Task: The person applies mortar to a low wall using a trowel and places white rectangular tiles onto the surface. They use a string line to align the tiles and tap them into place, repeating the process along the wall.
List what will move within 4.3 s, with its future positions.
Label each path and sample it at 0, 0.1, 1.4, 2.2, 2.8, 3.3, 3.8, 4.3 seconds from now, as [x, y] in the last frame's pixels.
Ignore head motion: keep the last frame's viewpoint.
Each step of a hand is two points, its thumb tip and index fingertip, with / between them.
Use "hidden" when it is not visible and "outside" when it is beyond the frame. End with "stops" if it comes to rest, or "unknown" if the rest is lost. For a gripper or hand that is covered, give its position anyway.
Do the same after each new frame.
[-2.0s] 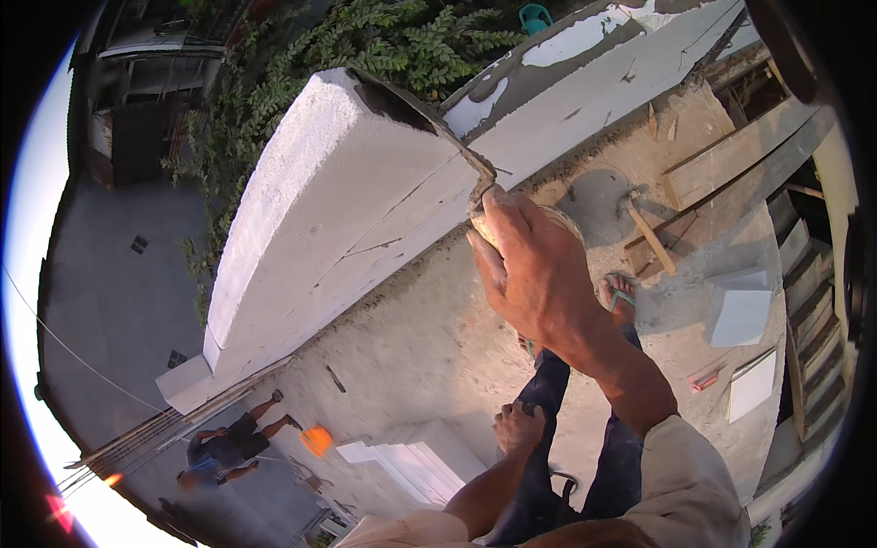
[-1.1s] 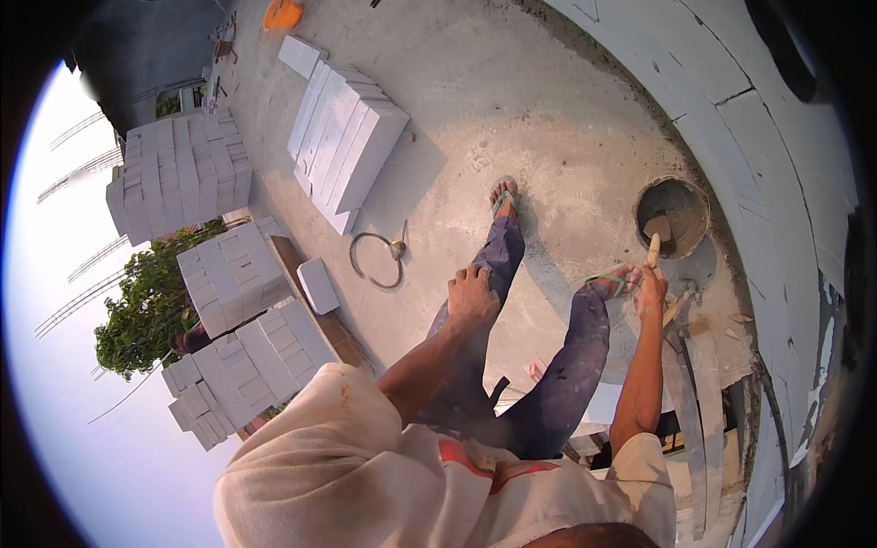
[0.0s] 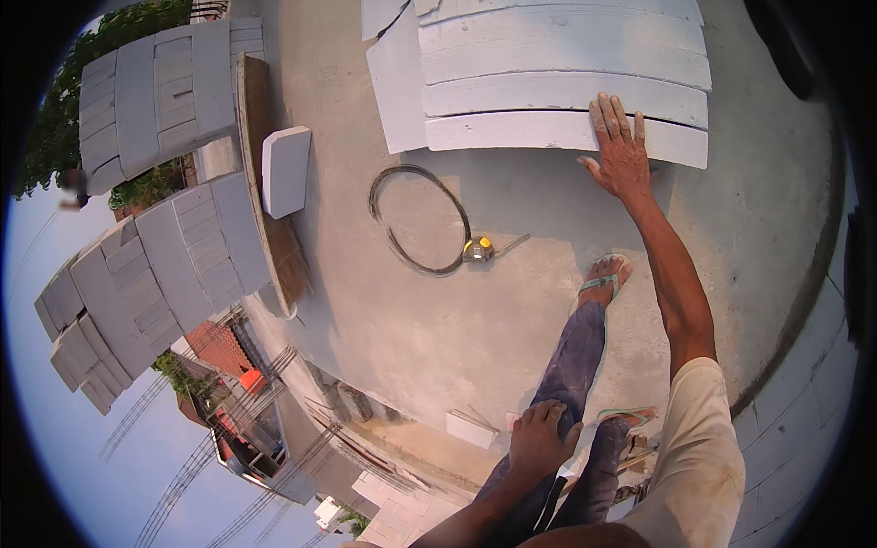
white rectangular block: [565, 133] [562, 135] [629, 525] outside outside outside outside outside
left hand: [577, 423]/[562, 403] [578, 423]/[563, 403] [571, 456]/[588, 421] outside outside outside outside outside
right hand: [580, 162]/[589, 104] [583, 166]/[589, 112] [598, 547]/[620, 545] outside outside outside outside outside

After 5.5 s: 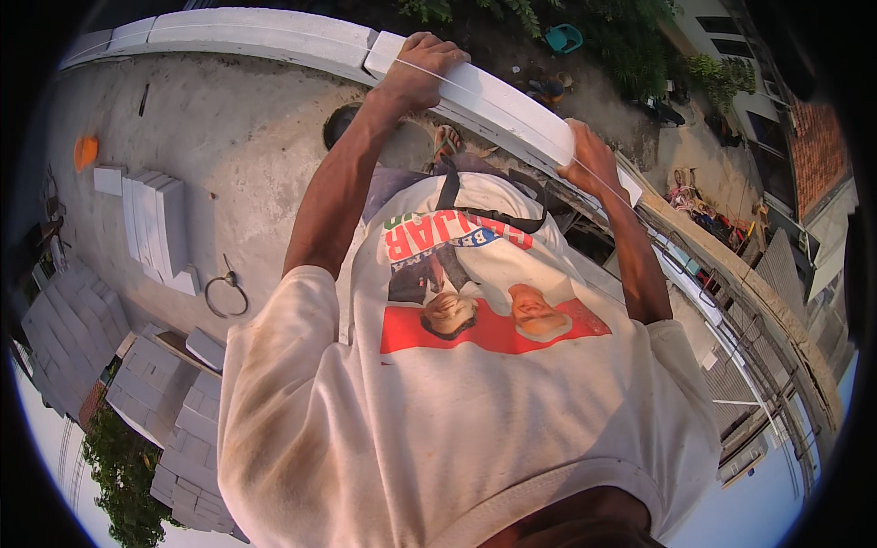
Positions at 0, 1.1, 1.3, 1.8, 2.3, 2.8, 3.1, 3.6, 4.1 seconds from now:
white rectangular block: [482, 99] [528, 121] [526, 120] [522, 119] [522, 120] [492, 118] stops
left hand: [440, 85]/[466, 58] [358, 73]/[396, 33] [363, 71]/[396, 32] [360, 71]/[394, 32] [367, 71]/[396, 33] [353, 116]/[371, 67] [322, 210]/[327, 185] [290, 238]/[304, 219] [304, 246]/[316, 221]
right hand: [561, 169]/[567, 122] [615, 206]/[620, 174] [616, 204]/[620, 174] [616, 205]/[618, 175] [615, 202]/[619, 175] [596, 219]/[639, 199] [439, 267]/[449, 271] [377, 257]/[382, 254] [418, 196]/[430, 191]

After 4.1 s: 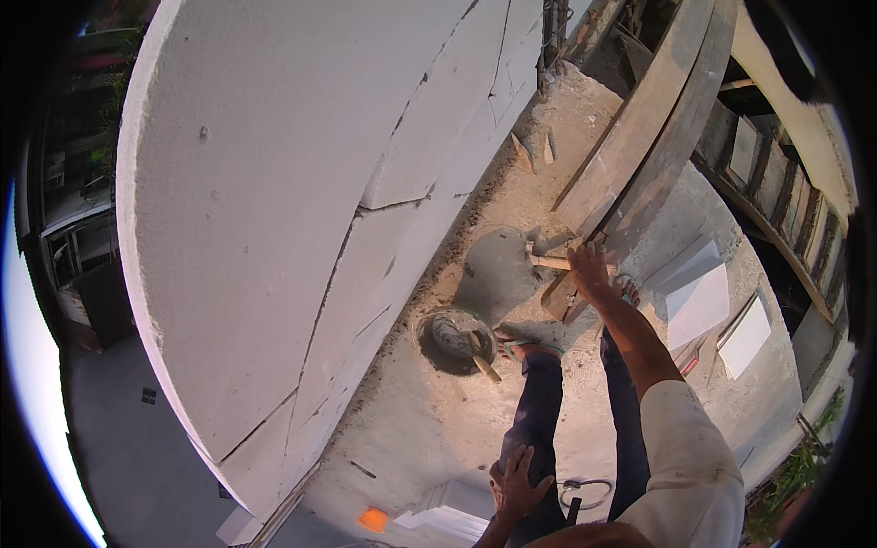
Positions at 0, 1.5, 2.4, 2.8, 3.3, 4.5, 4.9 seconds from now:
white rectangular block: [260, 178] [429, 147] [409, 183] [416, 172] [404, 173] [348, 224] [329, 234]
wooden-handled claw hammer: [552, 260] outside outside hidden [267, 206] [212, 282] [205, 325]
left hand: [550, 476]/[533, 445] [321, 181]/[266, 94] [324, 172]/[261, 91] [241, 354]/[239, 293] [228, 404]/[226, 381] [273, 402]/[207, 348] [271, 399]/[205, 349]
right hand: [578, 270]/[575, 250] outside outside unknown

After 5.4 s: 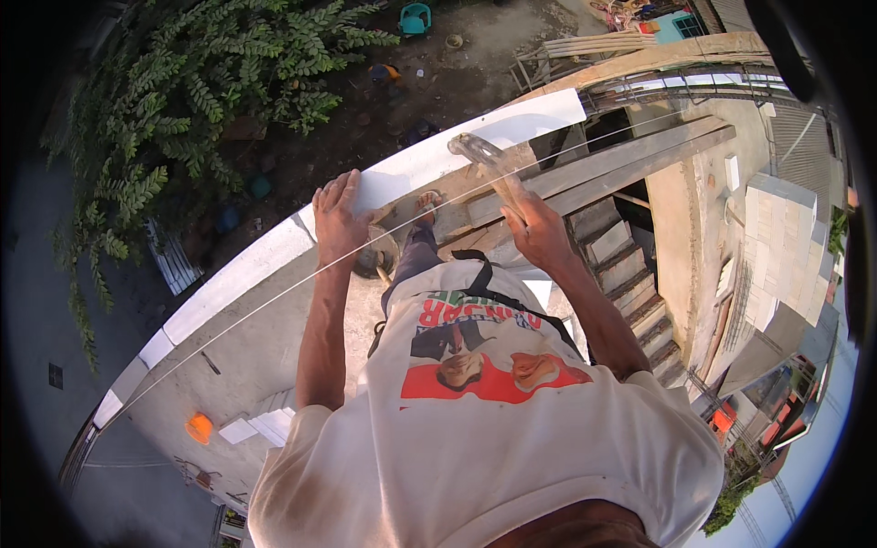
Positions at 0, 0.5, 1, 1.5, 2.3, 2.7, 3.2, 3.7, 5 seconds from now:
wooden-handled trowel: [381, 270] [381, 270] [381, 270] [381, 270] [381, 270] [381, 270] [381, 270] [377, 260] [342, 311]
wooden-handled claw hammer: [496, 174] [538, 167] [551, 161] [558, 187] [501, 287] [483, 315] [433, 283] hidden hidden
left hand: [368, 213]/[356, 171] [369, 216]/[358, 172] [370, 215]/[358, 170] [380, 204]/[359, 168] [425, 371]/[418, 361] [402, 396]/[388, 376] [394, 394]/[380, 378] [395, 385]/[383, 375] [373, 375]/[353, 363]
right hand: [508, 213]/[511, 175] [542, 202]/[550, 173] [549, 198]/[559, 172] [553, 230]/[558, 215] [534, 343]/[536, 343] [486, 343]/[487, 330] [442, 308]/[441, 292] [369, 265]/[383, 269] [364, 330]/[366, 317]

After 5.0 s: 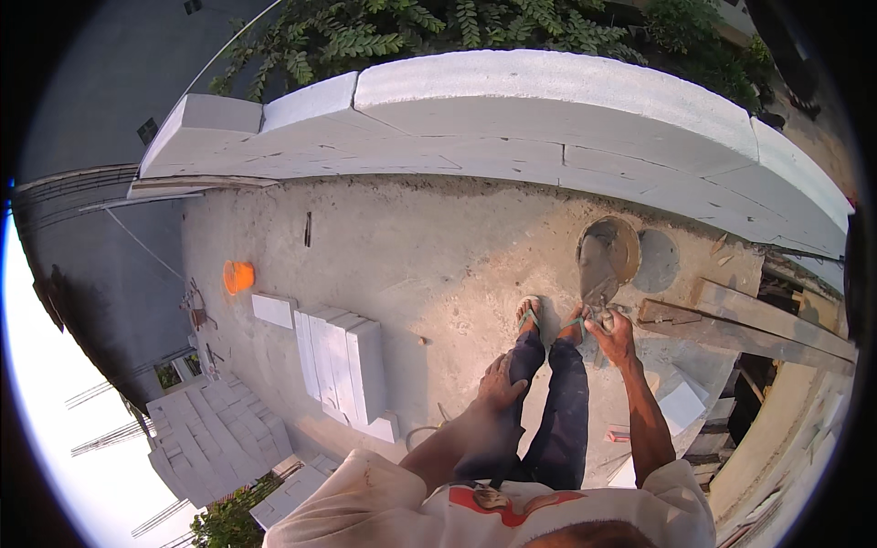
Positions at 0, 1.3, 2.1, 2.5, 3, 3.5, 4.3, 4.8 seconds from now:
wooden-handled trowel: [598, 281] [339, 98] [260, 143] [386, 257] [615, 268] [604, 268] [416, 134] [328, 130]
left hand: [524, 383]/[507, 352] [338, 306]/[345, 301] [337, 308]/[342, 302] [367, 326]/[371, 316] [401, 368]/[373, 323] [410, 380]/[383, 337] [376, 294]/[378, 276] [345, 304]/[345, 299]
right hand: [586, 324]/[594, 312] [378, 150]/[389, 124] [284, 153]/[298, 170] [388, 276]/[411, 278] [588, 291]/[592, 292] [588, 287]/[594, 288] [424, 194]/[439, 179] [384, 185]/[387, 162]

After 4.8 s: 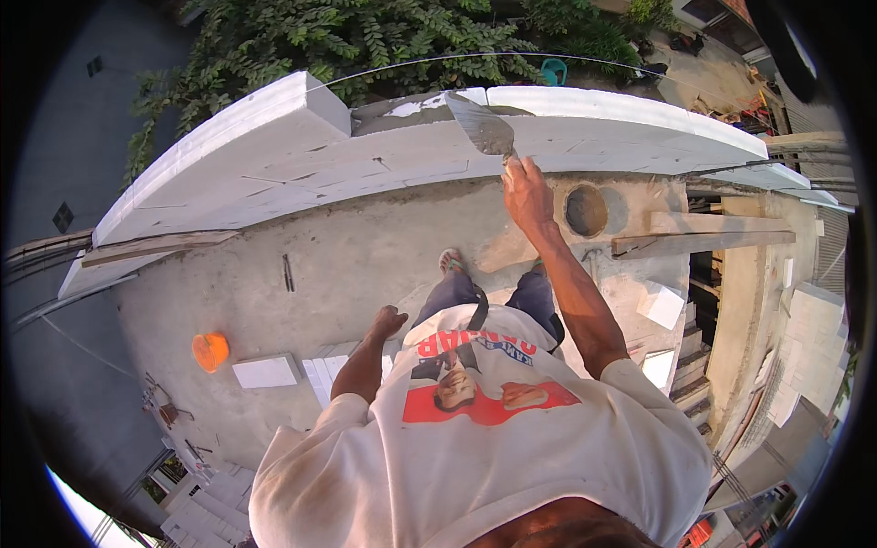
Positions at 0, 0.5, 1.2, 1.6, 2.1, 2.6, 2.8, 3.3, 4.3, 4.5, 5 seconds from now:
wooden-handled trowel: [488, 132] [552, 109] [556, 231] [590, 219] [584, 230] [639, 140] [599, 133] [595, 121] [588, 238] [591, 229] [577, 230]
left hand: [406, 315]/[397, 313] [434, 274]/[423, 266] [479, 340]/[446, 311] [487, 358]/[445, 327] [484, 350]/[448, 319] [481, 310]/[465, 295] [482, 306]/[468, 295] [459, 302]/[444, 293] [491, 349]/[456, 319] [486, 352]/[451, 316] [491, 357]/[450, 323]
right hand: [506, 178]/[512, 160] [572, 146]/[574, 139] [558, 262]/[564, 254] [586, 235]/[586, 236] [582, 248]/[583, 253] [614, 160]/[620, 159] [586, 164]/[596, 161] [613, 163]/[616, 150] [584, 257]/[587, 261] [584, 247]/[587, 250] [579, 245]/[581, 247]

